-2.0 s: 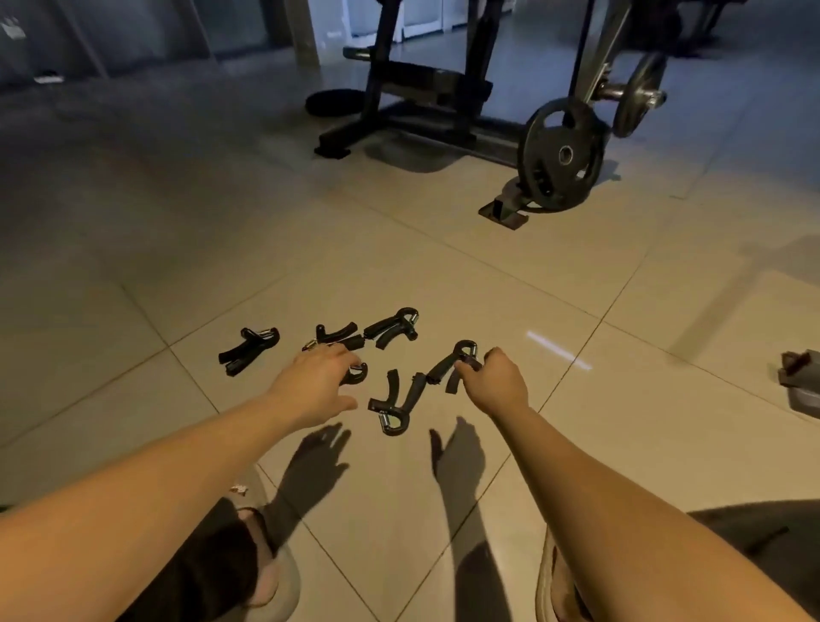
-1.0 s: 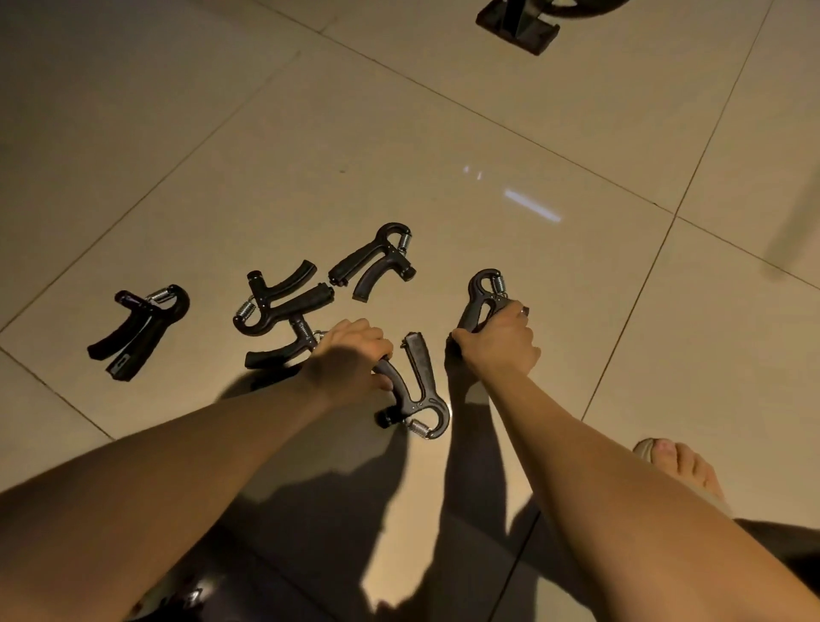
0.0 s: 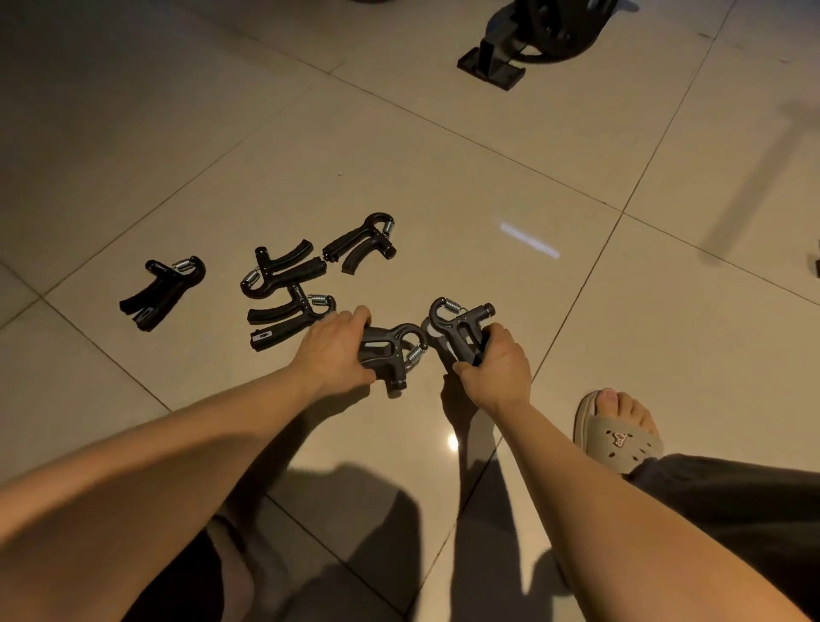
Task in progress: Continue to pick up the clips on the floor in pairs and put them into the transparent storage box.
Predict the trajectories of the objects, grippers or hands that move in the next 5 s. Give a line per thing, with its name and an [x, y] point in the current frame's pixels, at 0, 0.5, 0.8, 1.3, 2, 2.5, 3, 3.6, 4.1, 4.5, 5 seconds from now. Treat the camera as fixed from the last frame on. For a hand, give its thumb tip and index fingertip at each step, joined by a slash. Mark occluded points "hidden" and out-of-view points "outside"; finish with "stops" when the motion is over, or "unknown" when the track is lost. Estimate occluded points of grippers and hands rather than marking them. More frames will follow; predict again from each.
black hand gripper: [459, 331] [571, 355] hidden hidden hidden hidden hidden outside outside hidden hidden
black hand gripper: [388, 354] [446, 419] hidden hidden hidden hidden hidden hidden hidden hidden hidden
left hand: [375, 378]/[367, 334] [450, 460]/[404, 386] outside unknown
right hand: [455, 365]/[480, 344] [539, 401]/[584, 341] outside unknown

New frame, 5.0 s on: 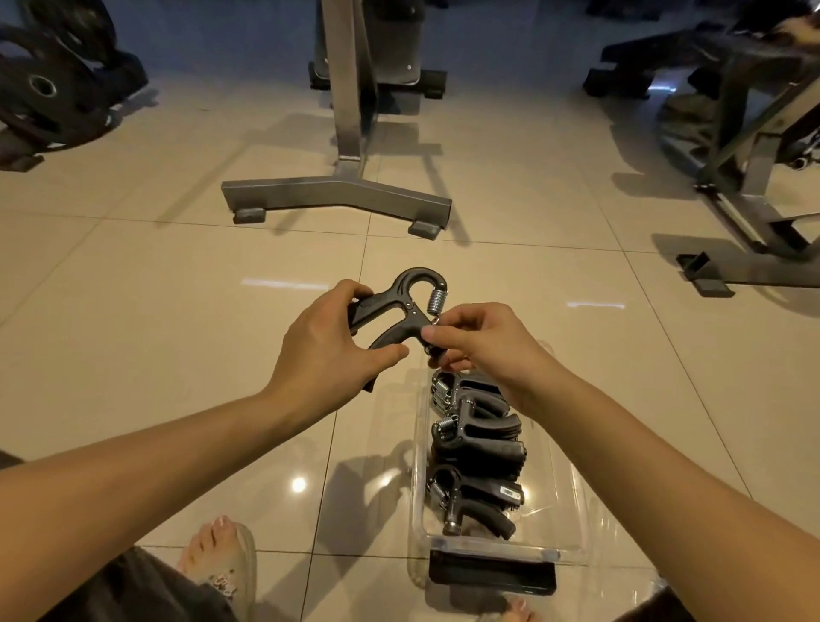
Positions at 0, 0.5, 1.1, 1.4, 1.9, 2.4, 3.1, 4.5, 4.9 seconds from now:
black hand gripper: [401, 315] [411, 357] [436, 352] [436, 367] [473, 426] [467, 496] [466, 497] hidden hidden
left hand: [408, 345]/[374, 298] [394, 327]/[395, 289] [382, 342]/[395, 324] [387, 359]/[405, 332] [413, 433]/[407, 376] [424, 507]/[422, 404] [424, 509]/[423, 408] outside outside
right hand: [424, 334]/[429, 339] [426, 342]/[429, 337] [468, 357]/[439, 347] [465, 385]/[445, 352] [493, 446]/[489, 398] [479, 511]/[483, 462] [476, 516]/[484, 473] outside outside

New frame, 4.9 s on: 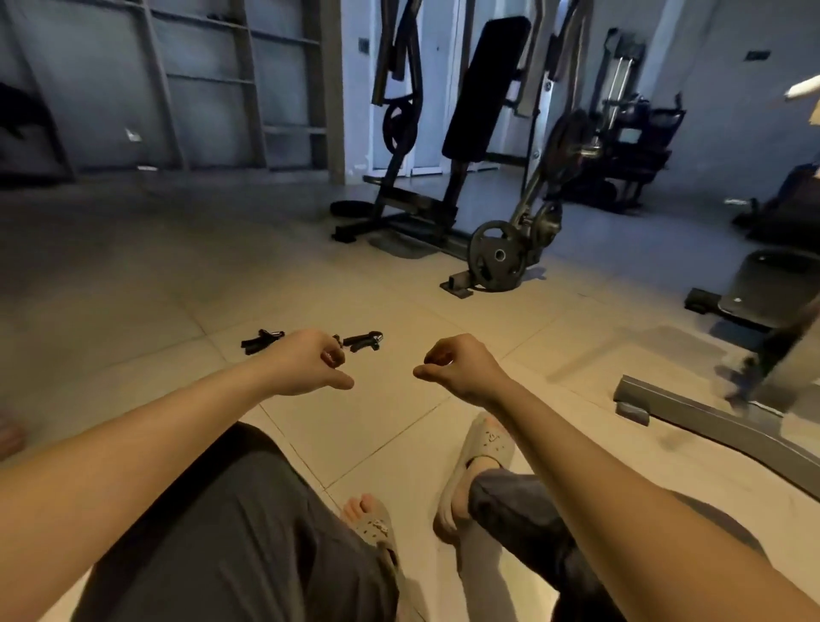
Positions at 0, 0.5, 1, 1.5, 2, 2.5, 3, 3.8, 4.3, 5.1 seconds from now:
black hand gripper: [364, 341] [364, 341] [364, 341] [360, 336] [374, 347] [376, 358] [381, 315] [451, 243] [570, 313] outside
black hand gripper: [317, 358] [317, 358] [317, 358] [317, 358] [319, 359] [317, 361] [333, 327] [392, 260] [493, 333] outside
left hand: [355, 385]/[346, 366] [297, 315]/[290, 301] [308, 311]/[299, 300] [312, 355]/[305, 340] [315, 368]/[307, 356] [310, 370]/[305, 362] [333, 335]/[324, 323] [387, 279]/[376, 255] [491, 371]/[478, 327] outside
right hand: [413, 367]/[424, 365] [352, 300]/[362, 303] [345, 293]/[356, 295] [340, 333]/[344, 324] [347, 344]/[356, 347] [365, 360]/[375, 354] [376, 325]/[384, 314] [452, 274]/[459, 245] [590, 368]/[594, 315] outside

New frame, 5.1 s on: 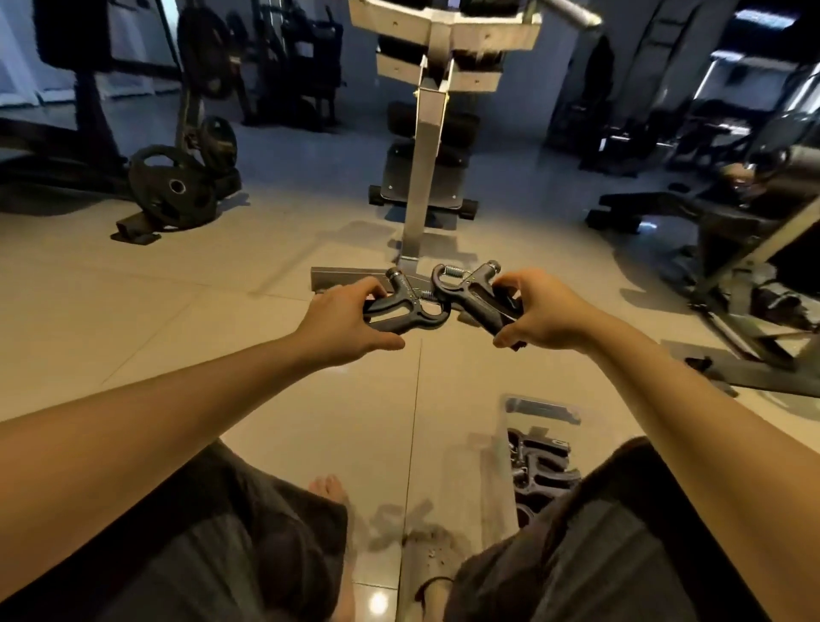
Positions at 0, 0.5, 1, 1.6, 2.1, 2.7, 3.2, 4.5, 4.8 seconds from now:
black hand gripper: [475, 296] [572, 369] [583, 431] [569, 420] [553, 410] [557, 435] [549, 445] [548, 452] [548, 452]
black hand gripper: [405, 305] [521, 373] [529, 415] [526, 420] [517, 402] [522, 402] [523, 402] [583, 387] [599, 388]
left hand: [409, 344]/[392, 301] [522, 406]/[499, 366] [524, 444]/[505, 413] [518, 451]/[504, 419] [509, 431]/[496, 403] [511, 433]/[499, 407] [513, 434]/[501, 407] [563, 377]/[539, 384] [575, 369]/[570, 361]
right hand: [497, 342]/[492, 288] [601, 412]/[591, 363] [610, 472]/[596, 429] [587, 424]/[578, 411] [574, 392]/[570, 397] [580, 422]/[573, 420] [561, 461]/[569, 428] [596, 374]/[591, 370] [585, 368]/[580, 364]

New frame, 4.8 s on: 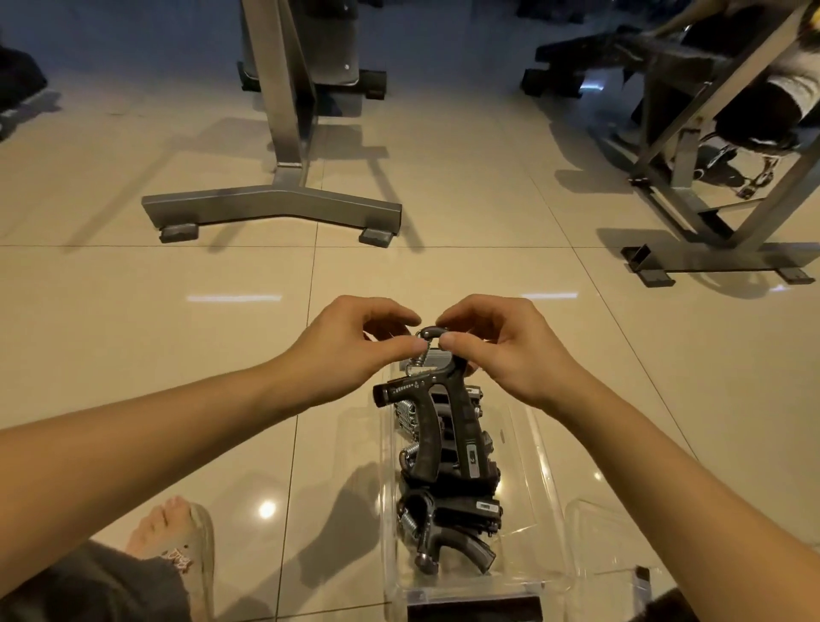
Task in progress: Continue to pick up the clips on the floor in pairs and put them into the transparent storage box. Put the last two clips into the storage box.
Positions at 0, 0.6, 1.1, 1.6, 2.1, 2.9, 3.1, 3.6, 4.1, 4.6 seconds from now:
black hand gripper: [438, 398] [420, 370] [444, 464] [434, 526] [433, 532] [420, 593] [420, 593] hidden hidden hidden
left hand: [426, 340]/[425, 323] [374, 340]/[376, 329] [400, 496]/[396, 405] [397, 527]/[397, 416] [396, 528]/[395, 422] [205, 494]/[208, 411] outside outside unknown
right hand: [444, 334]/[438, 326] [418, 407]/[430, 346] [467, 476]/[465, 433] [456, 538]/[450, 492] [449, 545]/[447, 484] [253, 446]/[286, 388] [38, 458]/[90, 380] outside outside outside

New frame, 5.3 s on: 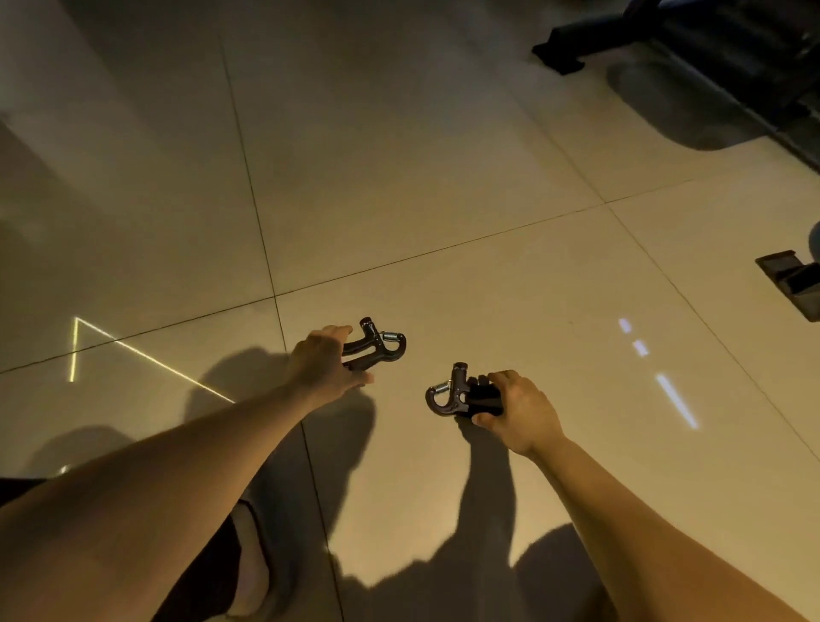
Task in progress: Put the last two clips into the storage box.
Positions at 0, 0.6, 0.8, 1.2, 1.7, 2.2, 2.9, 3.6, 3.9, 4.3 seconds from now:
black hand gripper: [461, 394] [455, 406] [457, 403] [517, 411] outside hidden hidden hidden hidden hidden
black hand gripper: [373, 346] [374, 353] [384, 351] [426, 376] outside hidden hidden hidden hidden hidden
left hand: [378, 379]/[349, 330] [370, 383]/[356, 357] [371, 386]/[363, 354] [416, 432]/[403, 376] outside unknown
right hand: [473, 417]/[486, 384] [458, 428]/[473, 402] [458, 430]/[480, 406] [492, 457]/[533, 450] outside unknown

